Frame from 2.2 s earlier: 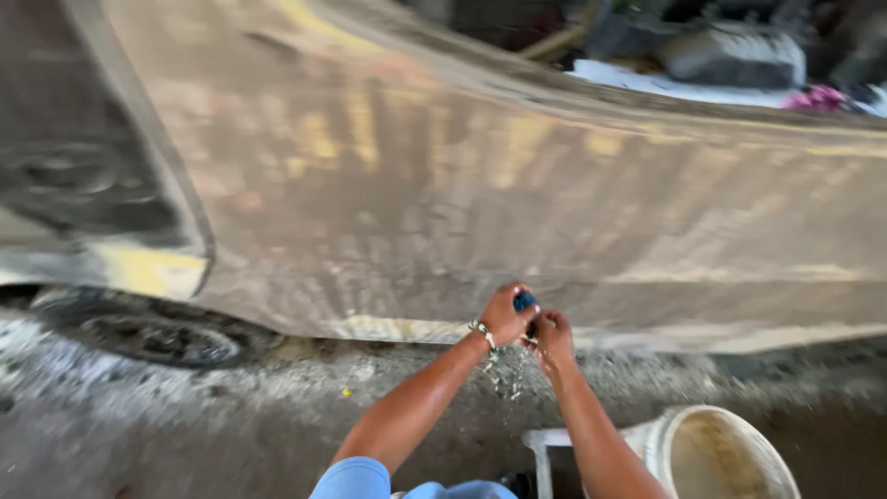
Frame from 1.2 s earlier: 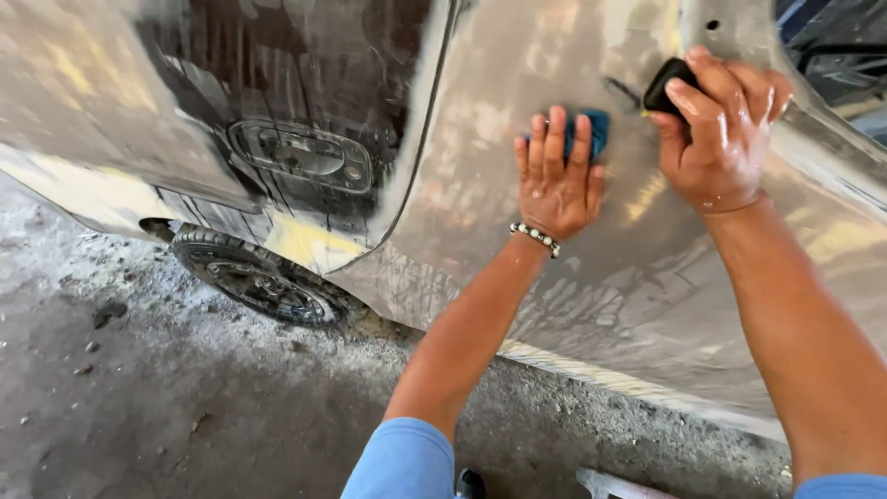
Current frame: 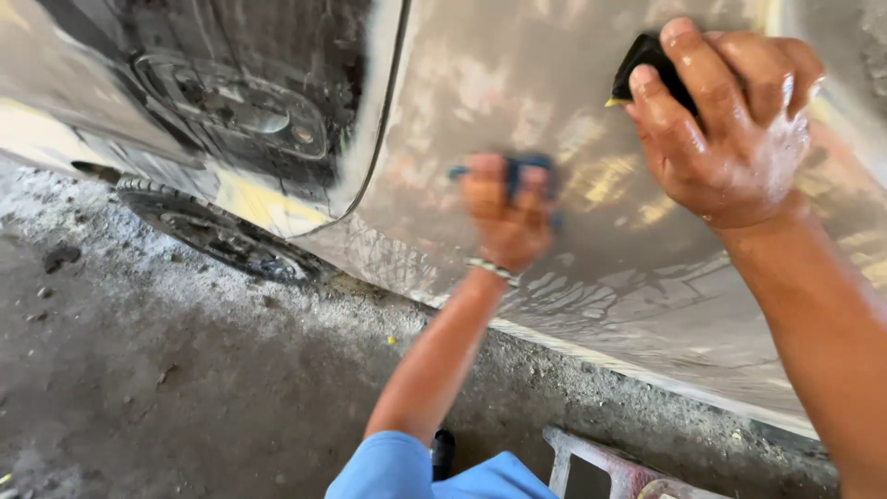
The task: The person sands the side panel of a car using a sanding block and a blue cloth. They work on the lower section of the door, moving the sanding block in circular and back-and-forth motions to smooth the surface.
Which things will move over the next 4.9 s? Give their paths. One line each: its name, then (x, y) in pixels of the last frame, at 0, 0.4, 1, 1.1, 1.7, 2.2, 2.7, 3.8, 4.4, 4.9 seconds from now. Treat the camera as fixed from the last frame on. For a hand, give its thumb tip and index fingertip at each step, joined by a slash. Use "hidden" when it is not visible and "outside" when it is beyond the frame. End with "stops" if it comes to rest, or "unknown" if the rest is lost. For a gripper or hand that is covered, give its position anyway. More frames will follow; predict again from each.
blue cloth: (521, 177) (449, 198) (383, 195) (397, 199) (404, 219) (384, 226) (396, 229) (511, 148) (551, 126) (526, 220)
black sanding block: (651, 73) (631, 84) (627, 70) (626, 69) (631, 70) (633, 71) (625, 59) (654, 55) (682, 56) (657, 91)
left hand: (542, 194)/(530, 170) (473, 206)/(432, 177) (385, 198)/(348, 175) (401, 203)/(363, 182) (405, 218)/(370, 201) (389, 225)/(355, 226) (395, 226)/(361, 228) (532, 166)/(514, 123) (565, 143)/(541, 93) (483, 206)/(544, 212)
right hand: (659, 107)/(644, 79) (626, 105)/(622, 84) (638, 113)/(622, 80) (633, 108)/(620, 81) (622, 107)/(621, 73) (626, 106)/(626, 74) (627, 101)/(622, 68) (644, 91)/(655, 59) (645, 90)/(692, 51) (622, 118)/(665, 93)

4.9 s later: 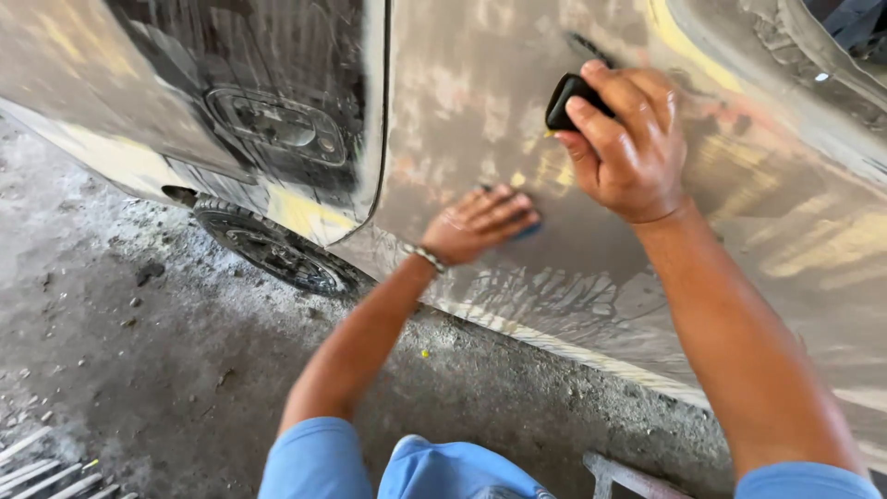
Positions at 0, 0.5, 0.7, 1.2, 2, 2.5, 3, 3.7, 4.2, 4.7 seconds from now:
blue cloth: (518, 226) (552, 37) (514, 202) (563, 108) (485, 117) (455, 111) (465, 110) (461, 97) (446, 98) (448, 81)
black sanding block: (574, 104) (634, 149) (549, 235) (466, 313) (468, 246) (449, 269) hidden hidden hidden hidden
left hand: (481, 215)/(532, 218) (519, 95)/(584, 24) (493, 202)/(526, 178) (535, 83)/(558, 59) (426, 158)/(473, 162) (385, 153)/(428, 159) (372, 151)/(417, 160) (366, 154)/(430, 158) (379, 155)/(434, 155) (388, 138)/(448, 133)
right hand: (554, 127)/(576, 105) (605, 176)/(656, 161) (528, 249)/(561, 245) (456, 315)/(468, 314) (453, 243)/(473, 251) (445, 260)/(459, 271) (395, 224)/(411, 232) (372, 198)/(397, 208) (375, 214)/(400, 213) (386, 236)/(400, 227)

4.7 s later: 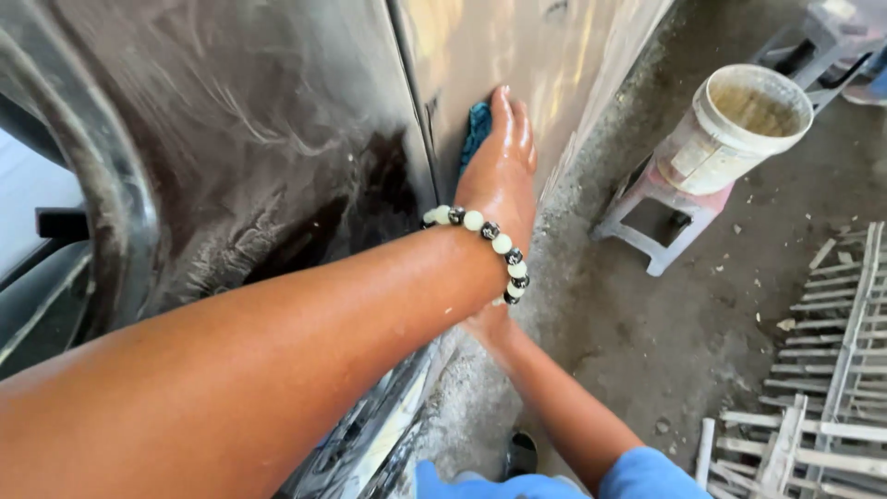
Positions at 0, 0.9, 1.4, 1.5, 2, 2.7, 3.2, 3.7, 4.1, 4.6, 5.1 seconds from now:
blue cloth: (477, 132) (479, 106) (477, 103) (487, 97) (494, 67) (494, 22) (506, 42) (522, 74) (517, 66) (507, 74) (507, 64)
black sanding block: hidden hidden hidden hidden hidden hidden hidden hidden hidden (526, 227) (503, 260)
left hand: (504, 210)/(525, 151) (506, 204)/(526, 145) (507, 193)/(528, 133) (512, 196)/(533, 138) (538, 154)/(562, 96) (543, 129)/(542, 95) (535, 165)/(539, 124) (530, 189)/(534, 160) (531, 187)/(535, 157) (523, 210)/(533, 168) (518, 243)/(540, 167)
right hand: (452, 307)/(454, 288) (464, 263)/(456, 244) (446, 292)/(453, 263) (457, 287)/(461, 261) (429, 266)/(430, 229) (452, 220)/(469, 191) (491, 245)/(507, 219) (503, 243)/(513, 236) (508, 241)/(514, 231) (513, 225)/(517, 219) (492, 257)/(503, 253)

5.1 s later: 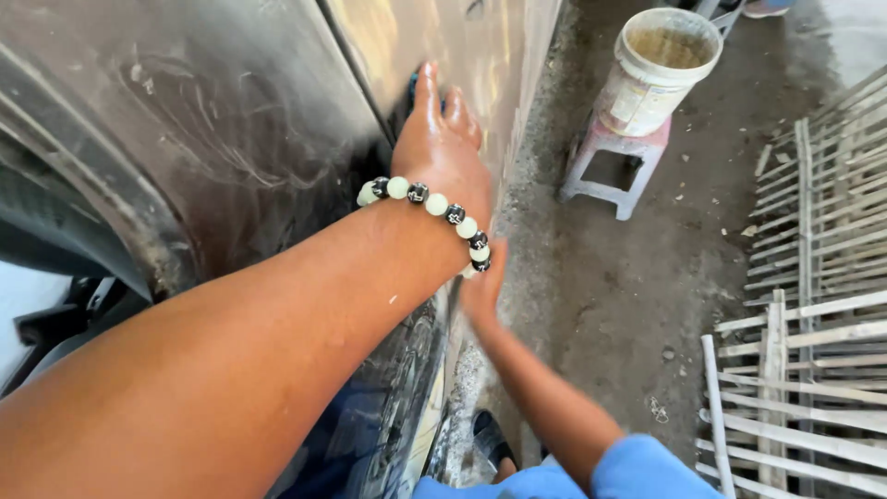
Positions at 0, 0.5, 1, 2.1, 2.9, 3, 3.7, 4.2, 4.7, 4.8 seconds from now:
blue cloth: (413, 86) (408, 103) (412, 115) (393, 110) (396, 105) (390, 100) (404, 104) (398, 101) (395, 114) (390, 115)
black sanding block: (478, 254) (467, 289) hidden (459, 310) (455, 325) (461, 303) (461, 318) (457, 298) (465, 291) (453, 312)
left hand: (470, 228)/(471, 160) (449, 235)/(470, 164) (454, 226)/(467, 164) (437, 217)/(454, 168) (445, 209)/(458, 156) (451, 204)/(455, 152) (452, 202)/(459, 153) (448, 200)/(459, 150) (440, 213)/(454, 158) (442, 208)/(452, 154)
right hand: (468, 254)/(476, 247) (460, 281)/(466, 273) (456, 280)/(464, 263) (458, 316)/(464, 308) (449, 326)/(455, 322) (456, 309)/(461, 304) (457, 315)/(461, 311) (455, 299)/(459, 295) (469, 286)/(472, 285) (458, 300)/(462, 297)

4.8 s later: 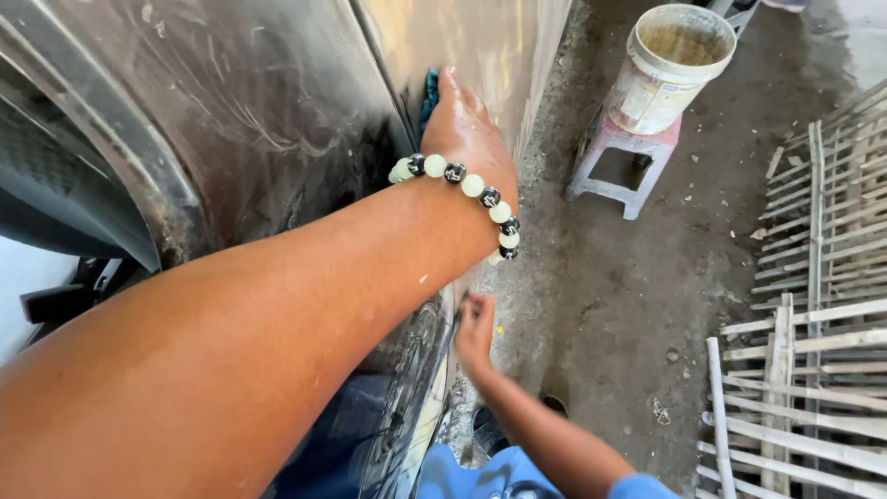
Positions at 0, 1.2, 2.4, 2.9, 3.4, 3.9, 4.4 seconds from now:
blue cloth: (430, 94) (442, 95) (438, 114) (442, 105) (445, 115) (441, 107) (442, 106)
black sanding block: (466, 305) (479, 295) (478, 301) (488, 278) (493, 280) (474, 296) hidden
left hand: (481, 200)/(492, 141) (499, 202)/(504, 147) (495, 205)/(496, 156) (495, 216)/(495, 166) (496, 207)/(497, 161) (488, 212)/(492, 166) (493, 226)/(493, 154)
right hand: (471, 293)/(475, 289) (472, 295)/(476, 286) (475, 291)/(481, 280) (484, 274)/(489, 258) (488, 276)/(493, 269) (468, 288)/(473, 281) (479, 245)/(493, 233)

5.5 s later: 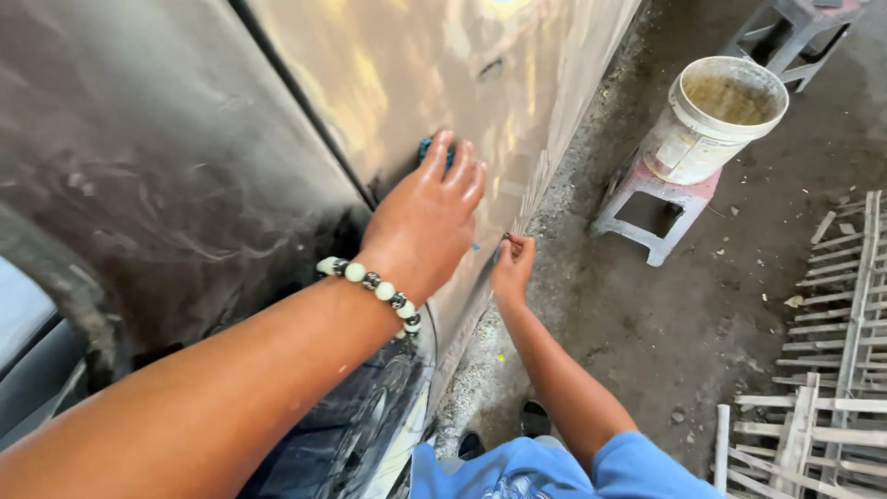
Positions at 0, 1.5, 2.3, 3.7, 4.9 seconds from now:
blue cloth: (435, 151) (449, 136) (455, 138) (452, 143) (453, 153)
black sanding block: (507, 244) (521, 218) (521, 227) (513, 266) hidden
left hand: (453, 240)/(466, 196) (468, 222)/(480, 183) (476, 221)/(480, 195) (481, 233)/(490, 194) (476, 245)/(491, 194)
right hand: (502, 246)/(508, 241) (517, 214)/(522, 210) (519, 224)/(522, 220) (507, 268)/(510, 263) (485, 304)/(494, 296)

